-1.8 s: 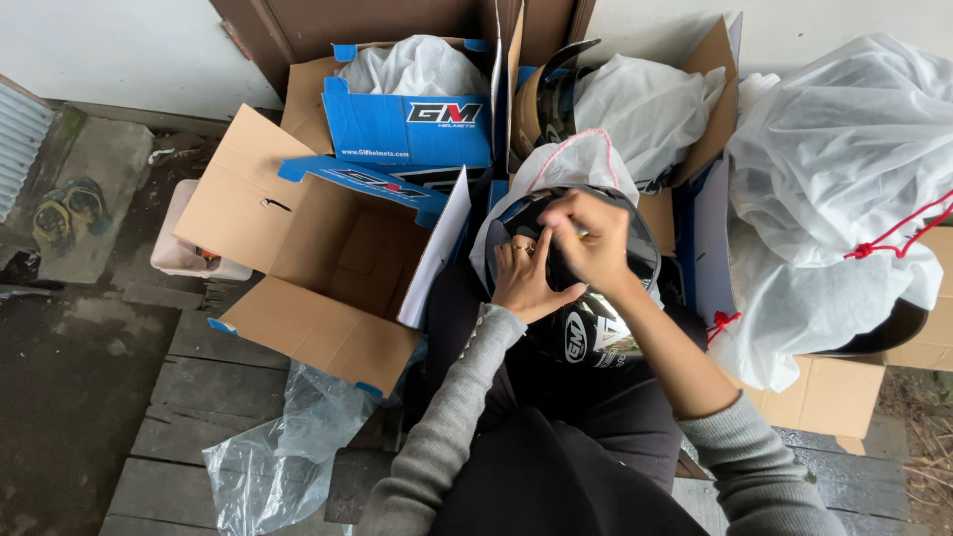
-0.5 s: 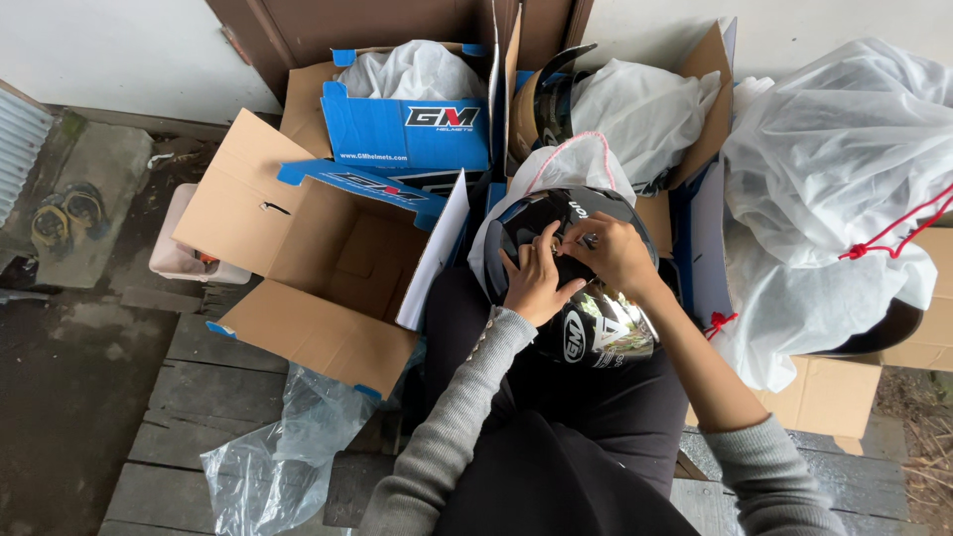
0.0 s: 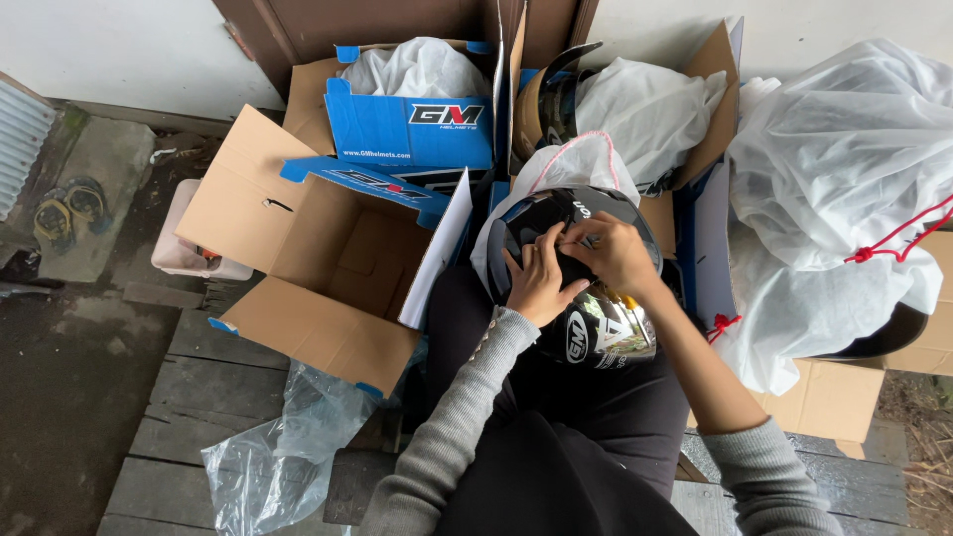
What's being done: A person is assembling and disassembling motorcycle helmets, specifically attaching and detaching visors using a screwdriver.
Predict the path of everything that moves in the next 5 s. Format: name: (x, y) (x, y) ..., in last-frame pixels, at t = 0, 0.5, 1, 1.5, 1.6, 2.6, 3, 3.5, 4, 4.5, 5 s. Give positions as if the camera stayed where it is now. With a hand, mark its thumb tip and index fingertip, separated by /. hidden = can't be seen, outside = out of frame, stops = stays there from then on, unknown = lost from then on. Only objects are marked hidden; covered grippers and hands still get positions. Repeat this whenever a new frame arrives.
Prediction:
yellow-handled screwdriver: (628, 299) (636, 286) (634, 294) (626, 225) (619, 227) (595, 227) (591, 207) (594, 213) (598, 211) (597, 213) (591, 217)
right hand: (566, 256)/(570, 247) (572, 254)/(576, 253) (571, 256)/(581, 254) (674, 168)/(659, 177) (673, 174)/(658, 181) (598, 212)/(609, 198) (595, 218)/(580, 196) (591, 207)/(602, 179) (587, 194)/(620, 183) (590, 189)/(636, 191) (578, 201)/(618, 191)

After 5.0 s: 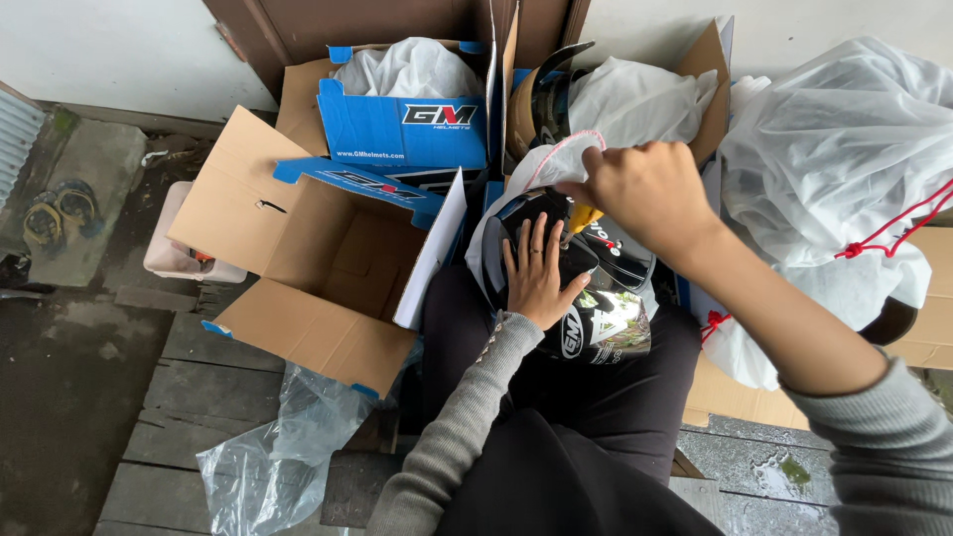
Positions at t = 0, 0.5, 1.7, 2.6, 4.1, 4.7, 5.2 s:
right hand: (571, 198)/(611, 188) (595, 204)/(616, 186) (585, 194)/(616, 176) (594, 224)/(586, 201) (580, 182)/(631, 182) (587, 202)/(631, 183) (593, 222)/(615, 198)

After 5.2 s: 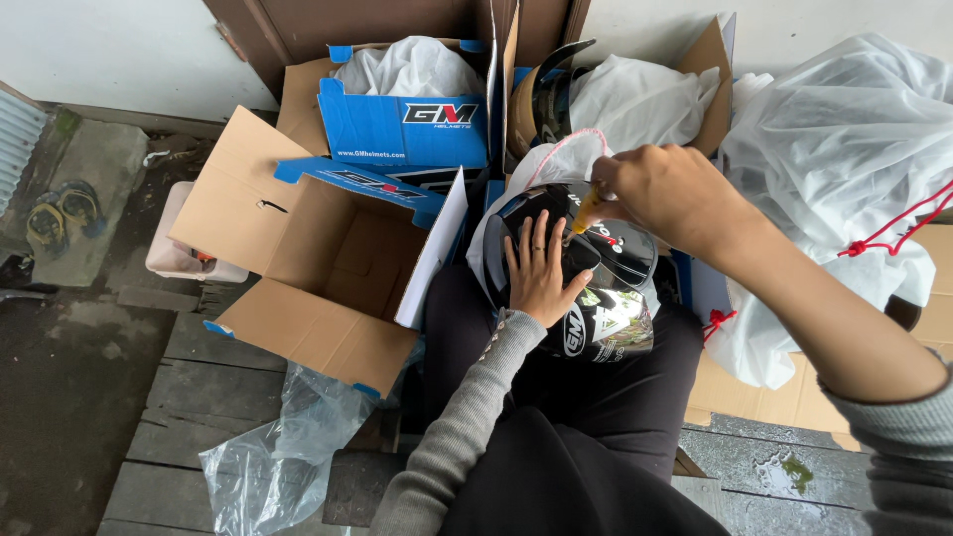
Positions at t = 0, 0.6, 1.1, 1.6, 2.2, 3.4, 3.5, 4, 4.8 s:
black motorcycle helmet: (573, 271) (573, 270) (573, 273) (572, 272) (570, 271) (577, 274) (565, 275) (599, 230) (600, 230)
yellow-handled screwdriver: (587, 210) (585, 210) (584, 211) (578, 223) (717, 153) (646, 237) stops
white bag with red drawstring: (555, 162) (555, 162) (555, 162) (555, 162) (555, 162) (555, 162) (555, 162) (527, 291) (529, 289)
right hand: (595, 220)/(616, 196) (591, 225)/(592, 201) (595, 238)/(603, 200) (579, 226)/(611, 200) (707, 183)/(733, 175) (617, 258)/(618, 265) (613, 248)/(611, 253) (564, 222)/(591, 190) (559, 217)/(591, 187)

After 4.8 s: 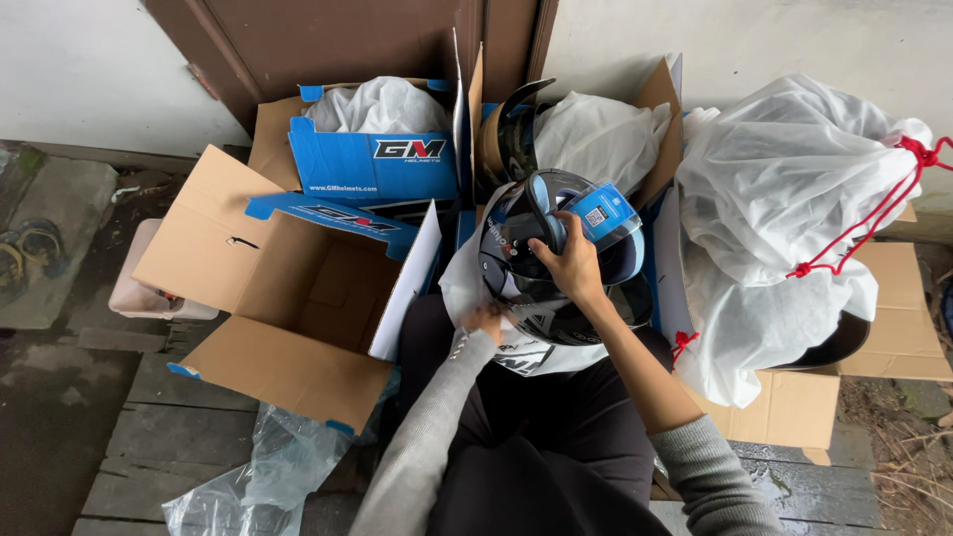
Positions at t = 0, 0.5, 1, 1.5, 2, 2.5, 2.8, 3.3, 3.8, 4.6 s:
black motorcycle helmet: (566, 256) (562, 256) (558, 261) (559, 261) (559, 261) (551, 280) (549, 287) (536, 298) stops
white bag with red drawstring: (499, 316) (498, 323) (483, 317) (490, 318) (500, 334) (488, 329) (470, 309) (459, 283) (464, 284) (521, 301)
left hand: (508, 332)/(506, 312) (526, 342)/(523, 341) (551, 335)/(538, 332) (539, 313)/(530, 311) (480, 248)/(481, 255) (513, 252)/(516, 227) (495, 265)/(486, 221) (488, 279)/(485, 235) (491, 276)/(485, 239) (487, 269)/(484, 235)
right hand: (526, 245)/(555, 215) (518, 251)/(546, 224) (558, 297)/(563, 289) (535, 336)/(547, 332) (523, 364)/(537, 365) (505, 385)/(504, 363) (529, 287)/(525, 279) (488, 203)/(480, 202) (526, 209)/(525, 196) (604, 285)/(607, 257)

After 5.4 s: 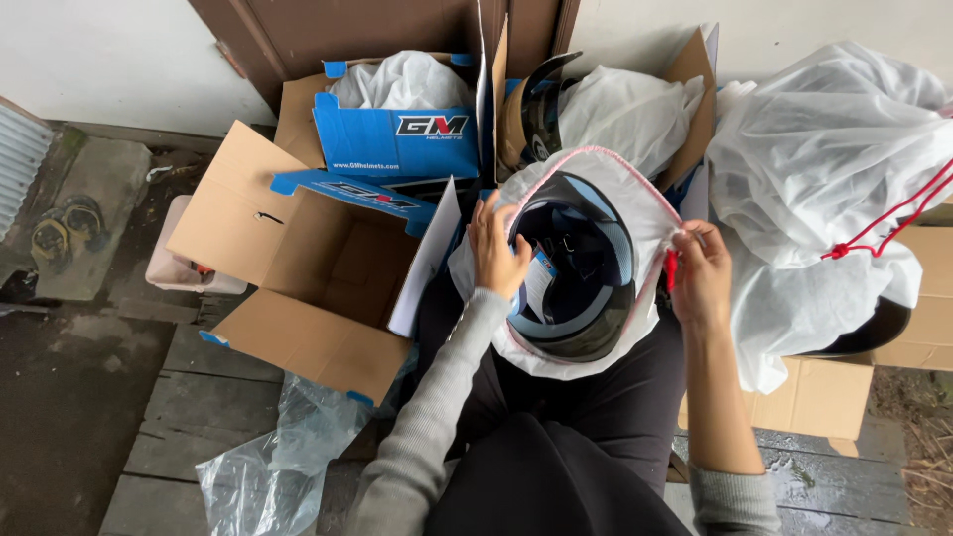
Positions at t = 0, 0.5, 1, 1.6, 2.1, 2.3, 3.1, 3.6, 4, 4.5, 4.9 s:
black motorcycle helmet: (570, 268) (543, 260) (500, 247) (500, 247) (500, 247) (500, 247) (500, 247) hidden hidden hidden hidden
white bag with red drawstring: (573, 283) (565, 268) (547, 267) (547, 277) (542, 284) (535, 291) (541, 299) (549, 295) (546, 299) (548, 290) (539, 289)
left hand: (525, 245)/(524, 214) (617, 353)/(614, 337) (600, 272)/(606, 222) (570, 287)/(578, 233) (593, 258)/(589, 248) (557, 261)/(557, 250) (572, 245)/(572, 238) (548, 228)/(535, 210) (553, 229)/(542, 210) (592, 217)/(588, 207) (520, 188)/(523, 207)
right hand: (682, 241)/(688, 233) (699, 230)/(703, 227) (635, 241)/(648, 229) (637, 232)/(640, 227) (672, 213)/(670, 215) (804, 202)/(803, 215) (581, 253)/(586, 247) (713, 219)/(709, 234) (571, 256)/(571, 222) (585, 178)/(579, 188) (561, 210)/(562, 199)

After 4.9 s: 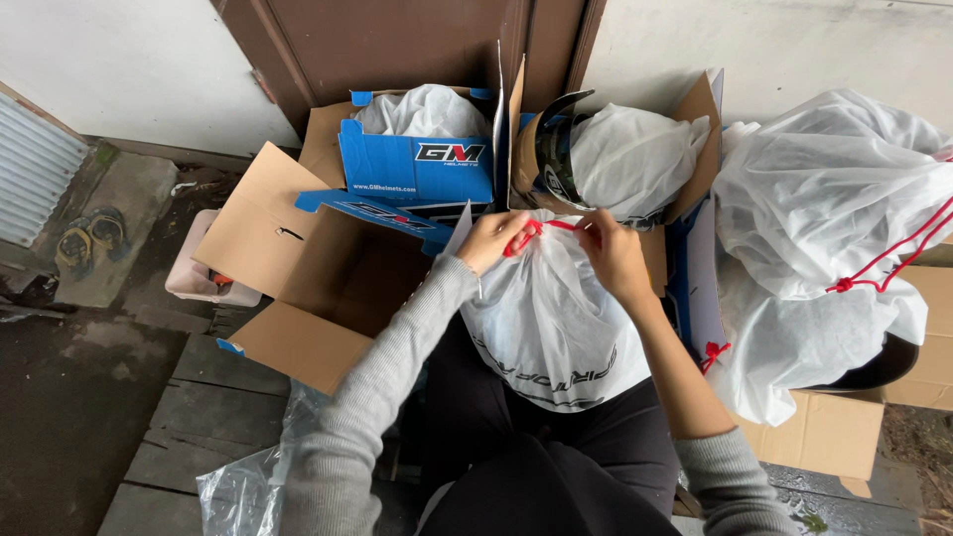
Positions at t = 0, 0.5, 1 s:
left hand: (538, 216)/(540, 233) (560, 260)/(572, 247) (520, 280)/(542, 246)
right hand: (577, 238)/(578, 227) (568, 261)/(566, 250) (564, 303)/(551, 278)

